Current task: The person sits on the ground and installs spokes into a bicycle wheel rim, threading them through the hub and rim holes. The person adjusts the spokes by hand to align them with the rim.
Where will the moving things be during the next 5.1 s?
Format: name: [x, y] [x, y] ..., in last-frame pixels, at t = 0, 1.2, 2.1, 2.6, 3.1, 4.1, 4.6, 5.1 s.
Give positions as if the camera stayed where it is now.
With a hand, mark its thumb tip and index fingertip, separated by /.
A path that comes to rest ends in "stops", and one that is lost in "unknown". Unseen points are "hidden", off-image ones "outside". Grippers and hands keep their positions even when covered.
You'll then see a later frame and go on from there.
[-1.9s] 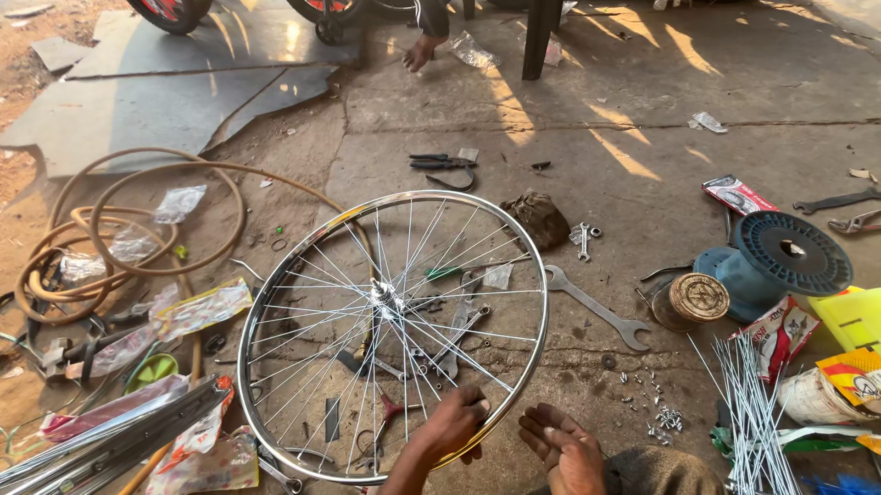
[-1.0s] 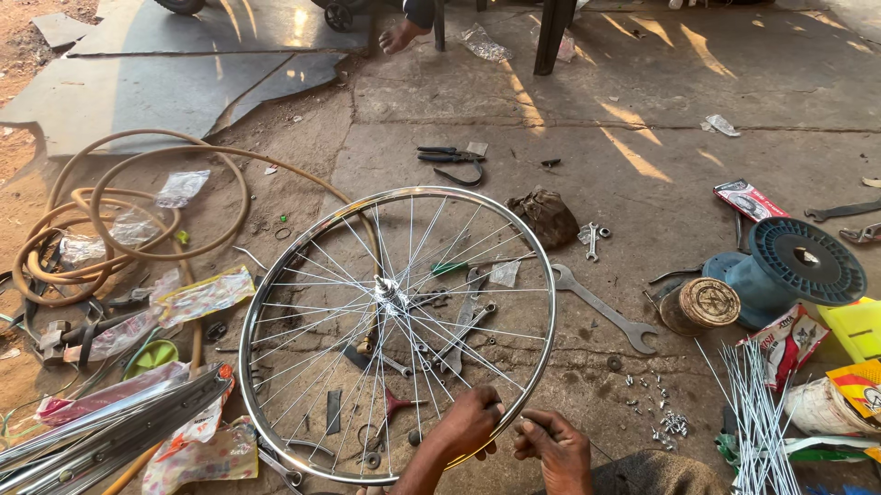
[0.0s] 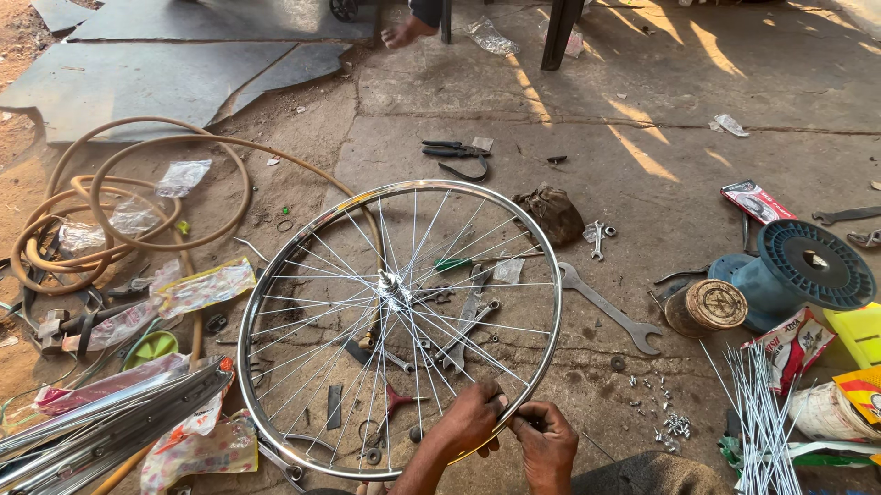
spoked chrome bicycle wheel: [399, 326] [502, 350] [456, 324] [414, 290] [391, 258] [330, 163] [336, 171] [346, 177]
left hand: [501, 397]/[504, 414] [628, 423]/[629, 443] [570, 395]/[565, 415] [513, 353]/[516, 363] [487, 319]/[484, 328] [403, 211]/[401, 222] [411, 221]/[405, 239] [415, 220]/[419, 235]
right hand: [514, 414]/[520, 410] [632, 447]/[635, 443] [573, 411]/[573, 404] [523, 369]/[527, 365] [487, 335]/[494, 332] [405, 225]/[411, 224] [417, 230]/[421, 229] [425, 242]/[431, 241]

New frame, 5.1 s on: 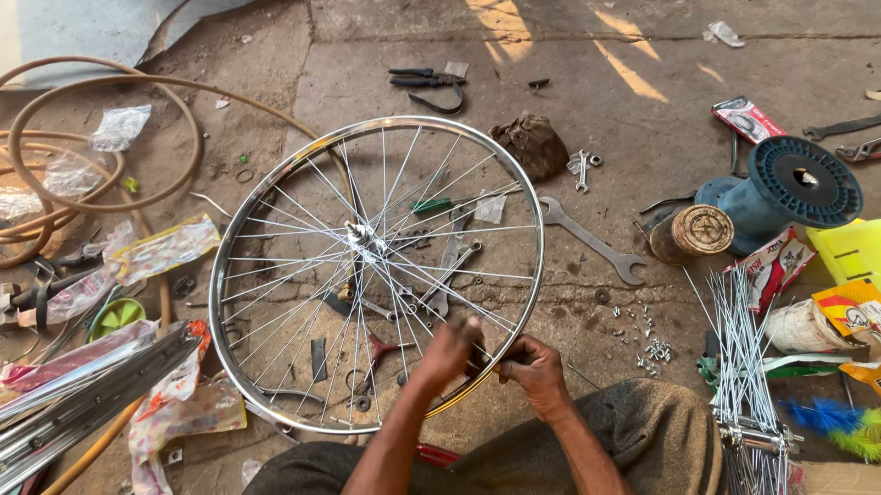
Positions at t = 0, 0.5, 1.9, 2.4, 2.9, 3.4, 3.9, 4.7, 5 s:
spoked chrome bicycle wheel: [376, 272] [399, 282] [343, 260] [314, 297] [351, 283] [332, 262] [312, 316] [251, 288] [204, 287]
left hand: [475, 326]/[480, 343] [516, 355]/[512, 378] [352, 389]/[352, 377] [350, 305]/[345, 303] [375, 300]/[375, 302] [341, 283]/[345, 285] [320, 334]/[325, 330] [318, 393]/[297, 386] [282, 359]/[255, 335]
right hand: [495, 365]/[500, 359] [529, 353]/[533, 348] [426, 309]/[425, 289] [392, 347]/[400, 340] [411, 351]/[416, 334] [381, 311]/[379, 317] [370, 372]/[381, 384] [428, 321]/[433, 297] [480, 343]/[475, 322]

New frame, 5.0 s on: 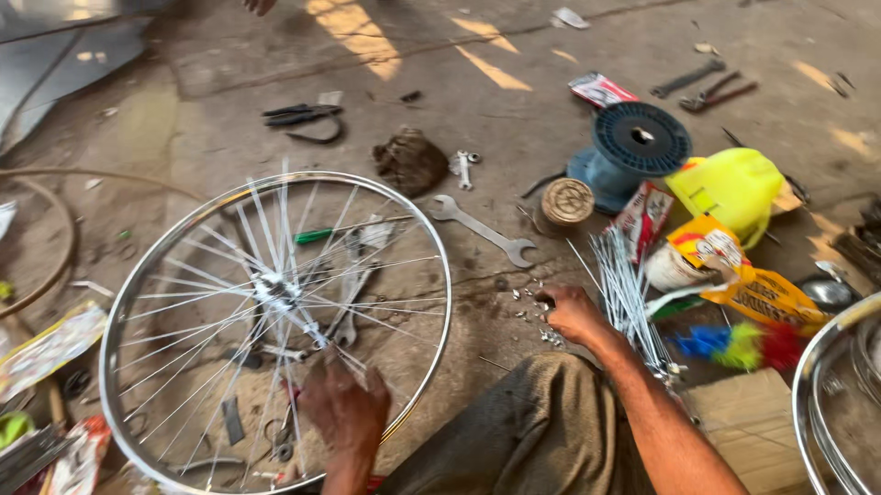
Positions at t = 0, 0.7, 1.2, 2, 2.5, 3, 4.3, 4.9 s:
spoked chrome bicycle wheel: [277, 327] [194, 356] [194, 356] [159, 375] [168, 403] [104, 408] outside [11, 485]
left hand: [384, 369]/[354, 354] [489, 358]/[491, 341] [452, 338]/[450, 331] [208, 435]/[204, 438] [241, 453]/[235, 450] outside/[202, 494] outside outside
right hand: [545, 314]/[533, 298] [525, 350]/[509, 325] [468, 354]/[463, 345] [352, 382]/[346, 373] [294, 471]/[292, 459] [237, 491]/[240, 482] outside outside

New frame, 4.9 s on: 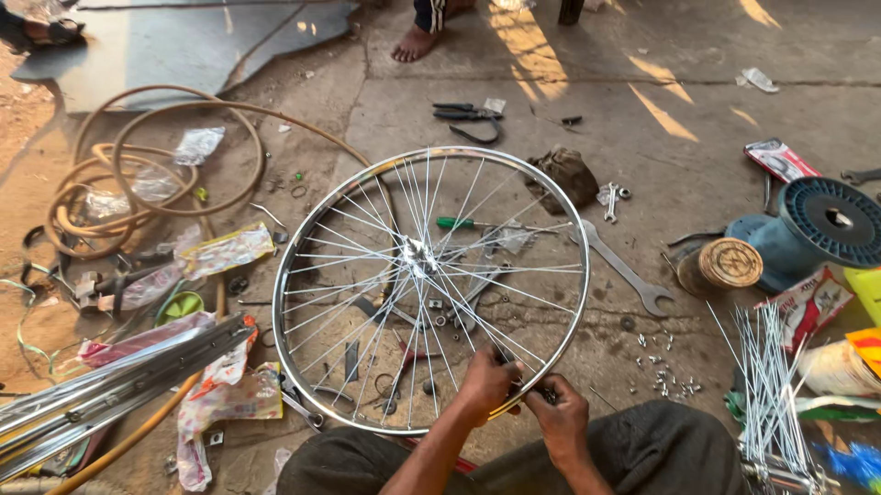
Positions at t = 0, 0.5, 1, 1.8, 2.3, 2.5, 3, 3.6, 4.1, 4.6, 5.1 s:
spoked chrome bicycle wheel: [429, 287] [429, 274] [439, 251] [463, 247] [460, 257] [458, 260] [467, 259] [469, 243] [467, 235] [461, 242] [463, 258]
left hand: [520, 361]/[511, 361] [515, 340]/[511, 343] [521, 313]/[514, 316] [545, 327]/[535, 326] [553, 348]/[548, 357] [554, 351]/[544, 361] [563, 340]/[552, 353] [558, 329]/[550, 339] [562, 317]/[546, 332] [556, 316]/[545, 319] [570, 331]/[563, 335]
right hand: [527, 393]/[529, 389] [521, 367]/[523, 364] [527, 345]/[529, 340] [546, 342]/[553, 341] [553, 361]/[555, 357] [551, 368]/[552, 356] [561, 363]/[559, 355] [559, 338]/[561, 339] [555, 340]/[555, 328] [536, 357]/[537, 351] [620, 335]/[613, 330]

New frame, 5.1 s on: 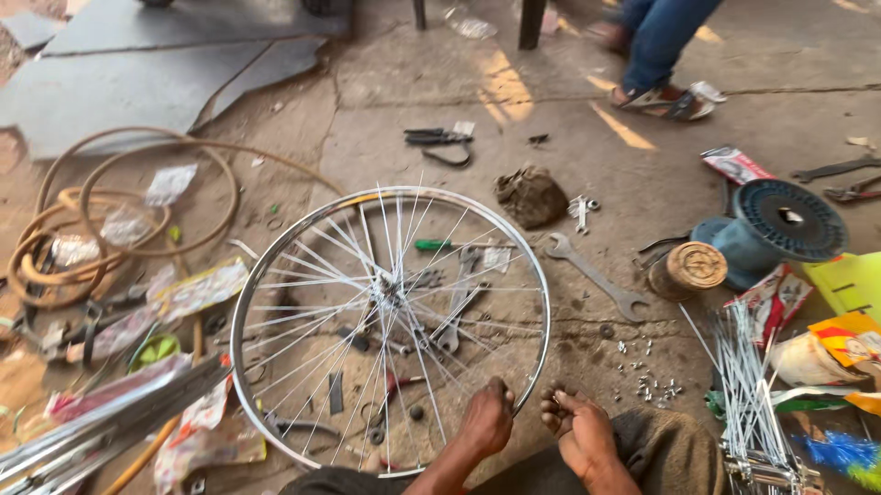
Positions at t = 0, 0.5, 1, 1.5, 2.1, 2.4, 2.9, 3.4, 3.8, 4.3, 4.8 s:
spoked chrome bicycle wheel: [391, 327] [384, 324] [392, 331] [408, 321] [390, 328] [384, 325] [389, 322] [416, 321] [410, 320] [417, 311] [421, 308]
left hand: [508, 392]/[502, 396] [487, 397]/[486, 417] [505, 401]/[506, 424] [525, 389]/[524, 407] [506, 405]/[506, 423] [496, 407]/[497, 426] [503, 396]/[506, 413] [535, 384]/[528, 400] [526, 383]/[518, 404] [509, 404]/[509, 413] [497, 396]/[489, 409]
right hand: [561, 391]/[554, 386] [545, 414]/[543, 409] [522, 423]/[524, 416] [530, 416]/[535, 409] [512, 423]/[518, 422] [501, 428]/[509, 427] [509, 412]/[516, 406] [537, 405]/[541, 396] [536, 401]/[536, 396] [518, 415]/[524, 412] [515, 419]/[513, 412]

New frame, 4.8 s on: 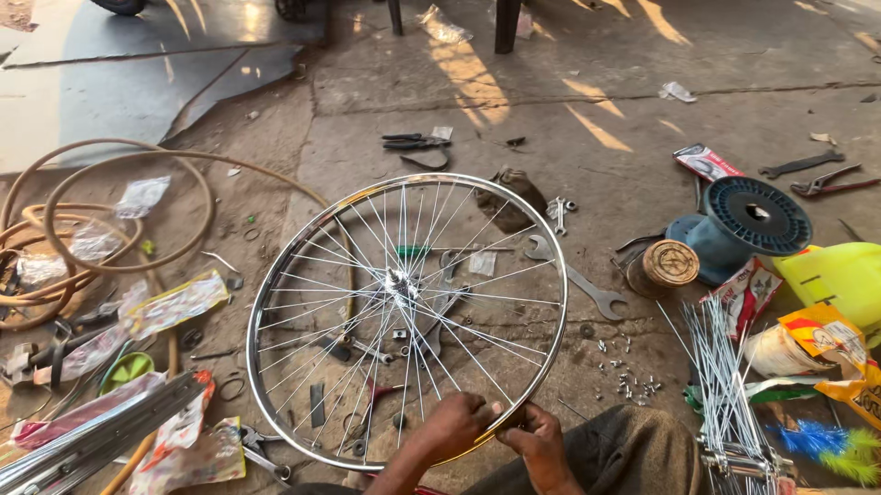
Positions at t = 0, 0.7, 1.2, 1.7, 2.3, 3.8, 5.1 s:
spoked chrome bicycle wheel: [407, 319] [381, 336] [354, 348] [379, 384] [402, 395] [396, 381] [414, 379]
left hand: [488, 408]/[480, 421] [458, 433]/[457, 445] [392, 459]/[376, 464] [423, 408]/[410, 418] [430, 409]/[436, 420] [504, 474]/[499, 483] [530, 468]/[522, 471]
right hand: [506, 430]/[504, 423] [514, 422]/[514, 409] [487, 397]/[482, 395] [443, 389]/[443, 385] [474, 432]/[481, 436] outside outside/[549, 494]

